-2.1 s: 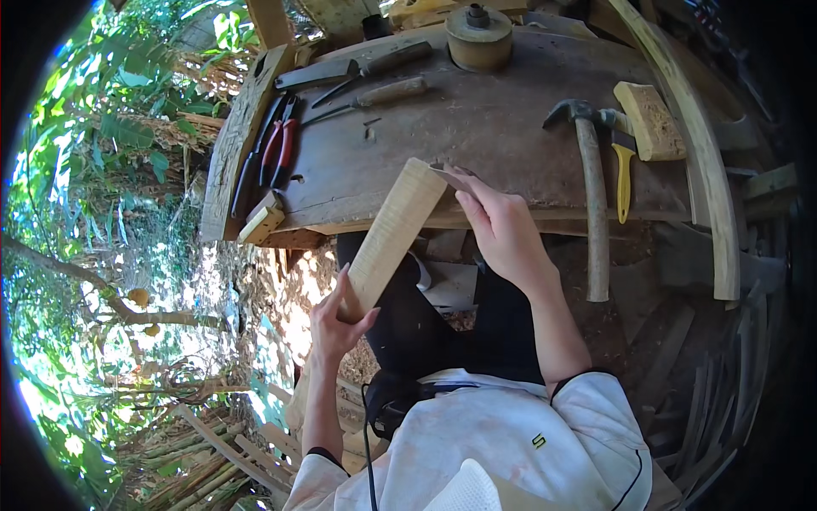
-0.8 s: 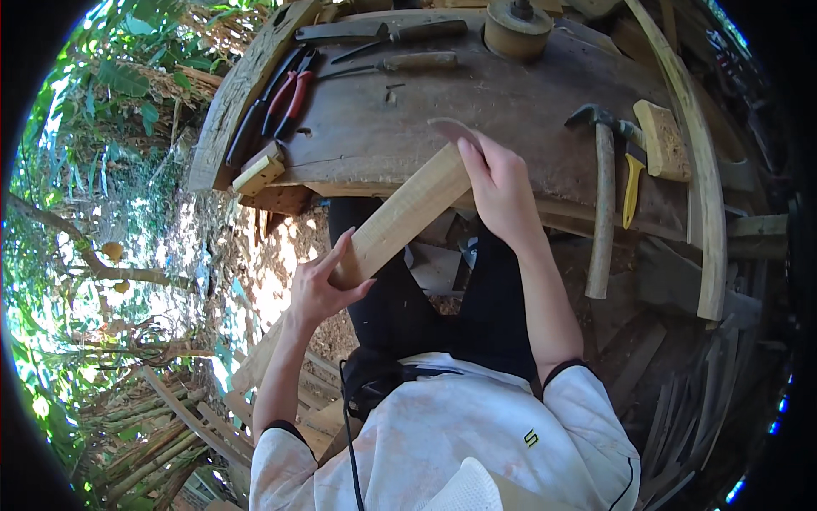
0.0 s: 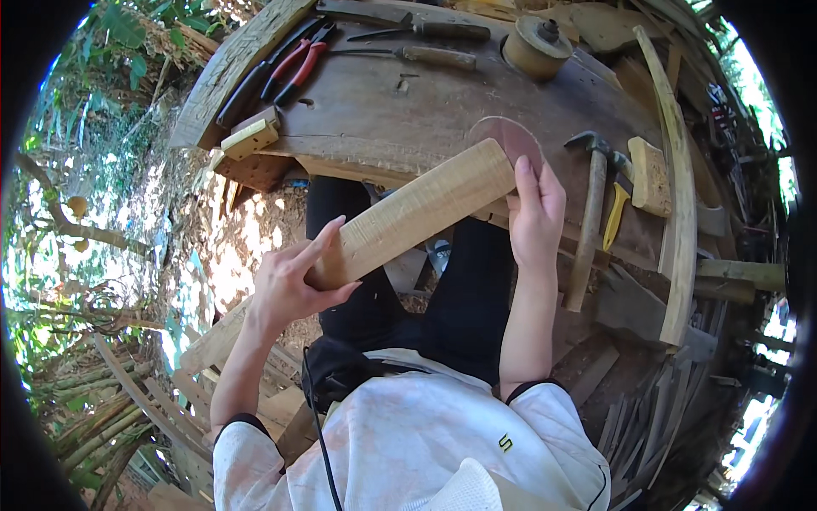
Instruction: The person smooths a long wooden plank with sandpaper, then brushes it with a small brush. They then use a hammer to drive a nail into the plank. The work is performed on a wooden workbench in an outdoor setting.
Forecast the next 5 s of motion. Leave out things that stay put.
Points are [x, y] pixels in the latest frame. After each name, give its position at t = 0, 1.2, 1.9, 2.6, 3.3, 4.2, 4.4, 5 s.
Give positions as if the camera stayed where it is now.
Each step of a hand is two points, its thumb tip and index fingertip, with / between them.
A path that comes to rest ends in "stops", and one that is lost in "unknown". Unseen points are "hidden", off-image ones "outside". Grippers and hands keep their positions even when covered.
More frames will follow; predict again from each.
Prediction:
long wooden plank: [345, 253] [343, 278] [338, 247] [365, 246] [364, 233] [379, 205] [405, 184] [404, 190]
round sandpaper disc: [507, 143] [498, 160] [456, 177] [444, 138] [462, 142] [454, 140] [365, 198] [324, 236]
left hand: [343, 285]/[338, 216] [353, 307]/[340, 237] [354, 275]/[338, 206] [341, 300]/[317, 229] [323, 300]/[280, 245] [296, 302]/[258, 258] [295, 301]/[259, 261] [282, 321]/[253, 282]
right hand: [522, 168]/[505, 151] [505, 178]/[491, 171] [465, 213]/[457, 177] [462, 156]/[451, 139] [473, 166]/[465, 138] [464, 166]/[455, 138] [382, 233]/[373, 195] [339, 276]/[333, 241]

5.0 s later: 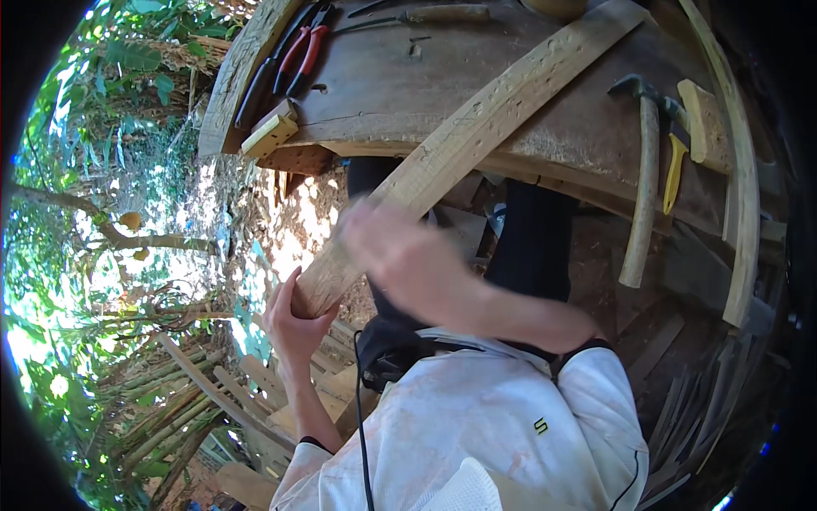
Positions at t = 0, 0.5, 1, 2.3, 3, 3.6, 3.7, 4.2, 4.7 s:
long wooden plank: [444, 156] [431, 185] [419, 197] [372, 188] [403, 184] [444, 162] [451, 158] [429, 171] [429, 173]
round sandpaper disc: [359, 217] [479, 124] [428, 153] [518, 50] [453, 99] [463, 116] [483, 113] [467, 124] [490, 103]
left hand: [332, 303]/[299, 268] [327, 313]/[299, 280] [296, 331]/[272, 297] [268, 356]/[245, 329] [291, 352]/[264, 323] [335, 322]/[305, 285] [334, 321]/[307, 283] [298, 357]/[319, 347] [271, 339]/[272, 355]
right hand: [379, 256]/[369, 221] [483, 166]/[470, 127] [468, 174]/[446, 139] [515, 83]/[514, 57] [445, 146]/[442, 114] [468, 152]/[462, 126] [475, 148]/[467, 125] [480, 171]/[477, 129] [488, 141]/[478, 111]

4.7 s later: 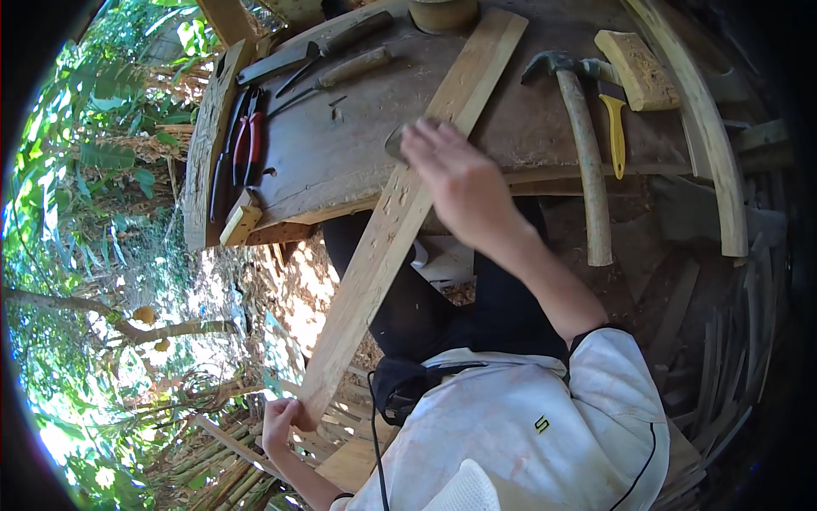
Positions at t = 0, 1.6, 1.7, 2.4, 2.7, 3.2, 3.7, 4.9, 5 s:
long wooden plank: [400, 213] [440, 169] [437, 166] [439, 171] [437, 171] [416, 198] [382, 216] [361, 234] [362, 236]
round sandpaper disc: [411, 141] [375, 247] [376, 250] [355, 288] [376, 242] [428, 145] [388, 183] [396, 136] [444, 75]
left hand: [295, 400]/[299, 414] [330, 331]/[336, 338] [329, 327]/[335, 334] [287, 299]/[319, 290] [359, 314]/[321, 282] [338, 360]/[301, 327] [315, 376]/[281, 348] [291, 390]/[268, 358] [292, 390]/[268, 358]
right hand: [421, 176]/[403, 152] [408, 234]/[390, 207] [408, 243]/[388, 216] [384, 293]/[359, 267] [408, 247]/[389, 219] [445, 172]/[425, 146] [401, 215]/[386, 182] [431, 135]/[418, 113] [442, 119]/[432, 98]

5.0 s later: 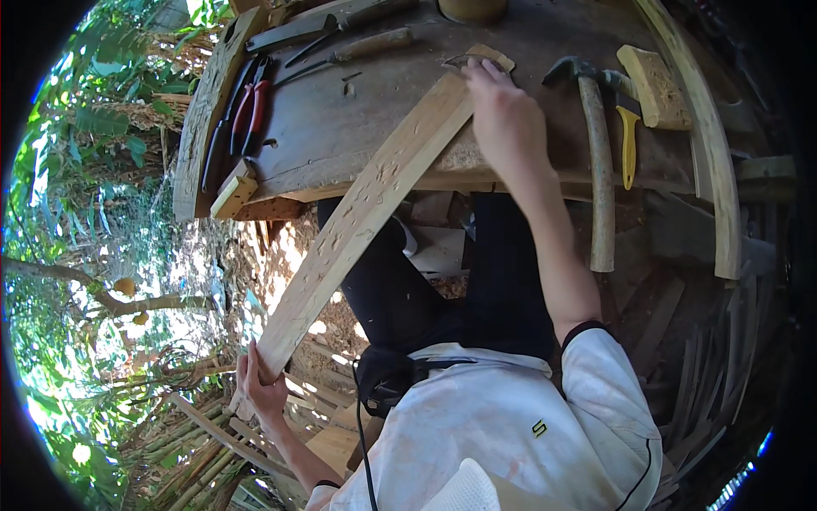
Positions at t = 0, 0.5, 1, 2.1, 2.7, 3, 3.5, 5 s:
long wooden plank: [357, 218] [353, 213] [352, 223] [423, 116] [432, 111] [432, 111] [410, 134] [403, 141]
round sandpaper disc: [467, 64] [462, 70] [375, 174] [636, 141] [696, 109] [677, 105] stops
small yellow-handled brush: [628, 132] [628, 132] [628, 132] [628, 132] [628, 132] [628, 132] [638, 135] [276, 309]
left hand: [272, 373]/[250, 338] [266, 370]/[244, 333] [278, 362]/[254, 325] [369, 207]/[316, 158] [335, 250]/[306, 230] [315, 259]/[290, 240] [239, 283]/[212, 287] [249, 312]/[282, 271]
right hand: [460, 108]/[452, 85] [460, 95]/[456, 80] [403, 200]/[387, 172] [647, 166]/[656, 162] [698, 116]/[704, 115] [653, 123]/[668, 131] [639, 162]/[650, 170] [326, 318]/[294, 312]

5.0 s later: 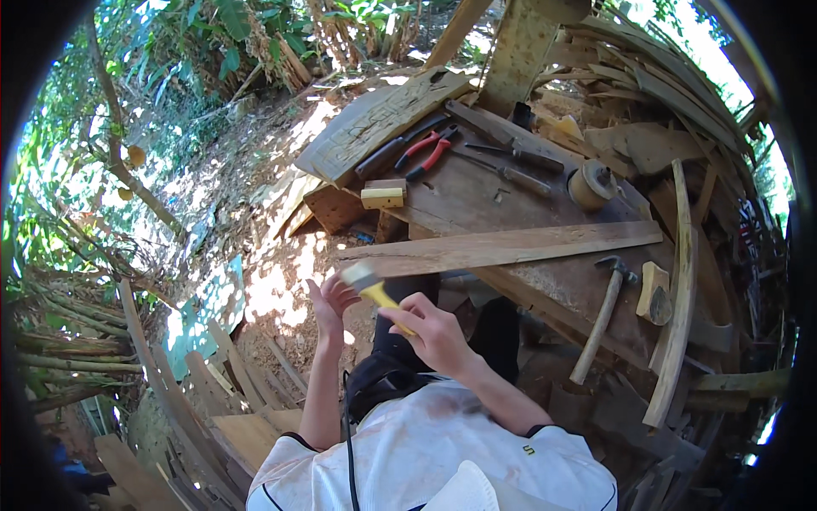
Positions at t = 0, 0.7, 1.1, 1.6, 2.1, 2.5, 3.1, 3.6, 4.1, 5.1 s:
long wooden plank: [498, 248] [505, 247] [500, 250] [500, 249] [495, 250] [494, 250] [478, 253] [475, 254] [470, 255] [448, 258]
small yellow-handled brush: [379, 295] [461, 280] [444, 297] [445, 287] [470, 277] [488, 262] [475, 284] [482, 282] [488, 285] [508, 273]
left hand: [305, 280]/[345, 270] [360, 271]/[386, 281] [350, 265]/[386, 287] [360, 263]/[386, 284] [344, 264]/[366, 271] [367, 258]/[389, 267] [343, 260]/[363, 265] [353, 261]/[371, 265] [357, 262]/[370, 264] [323, 266]/[337, 264]
right hand: [402, 325]/[392, 306] [458, 320]/[455, 299] [462, 325]/[458, 306] [452, 318]/[446, 297] [475, 303]/[474, 286] [487, 298]/[487, 281] [487, 302]/[481, 287] [495, 297]/[490, 282] [505, 289]/[496, 279] [520, 278]/[512, 273]

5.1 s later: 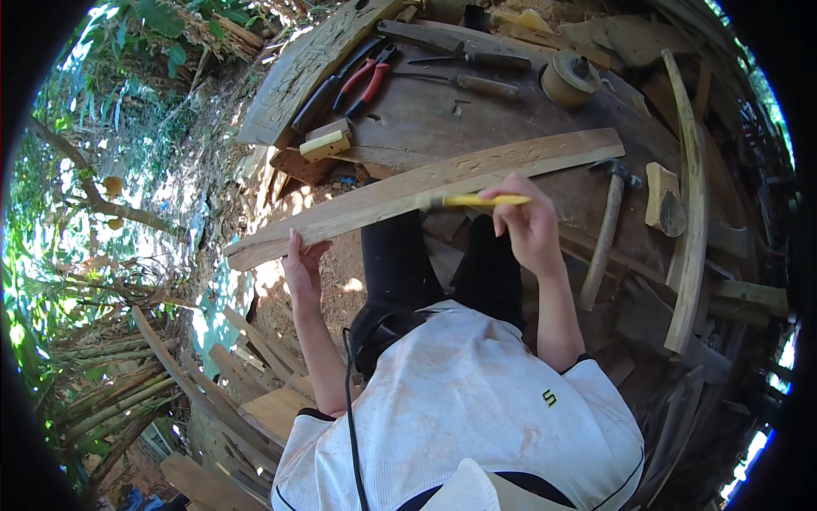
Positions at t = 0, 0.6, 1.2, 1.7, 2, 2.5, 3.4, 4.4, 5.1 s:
long wooden plank: [421, 187] [418, 189] [406, 194] [402, 195] [402, 196] [397, 199] stops
small yellow-handled brush: [468, 201] [479, 188] [498, 162] [497, 170] [498, 179] [533, 162] [552, 152] [576, 151] [571, 153]
left hand: [291, 231]/[306, 224] [282, 236]/[295, 227] [268, 244]/[278, 232] [261, 248]/[270, 238] [258, 249]/[268, 238] [248, 258]/[257, 248] [247, 263]/[255, 254] stops
right hand: [491, 202]/[482, 196] [504, 190]/[494, 187] [524, 176]/[513, 173] [516, 174]/[514, 170] [526, 175]/[520, 170] [539, 168]/[538, 162] [567, 166]/[560, 161] [597, 145]/[590, 144] [588, 144]/[580, 147]

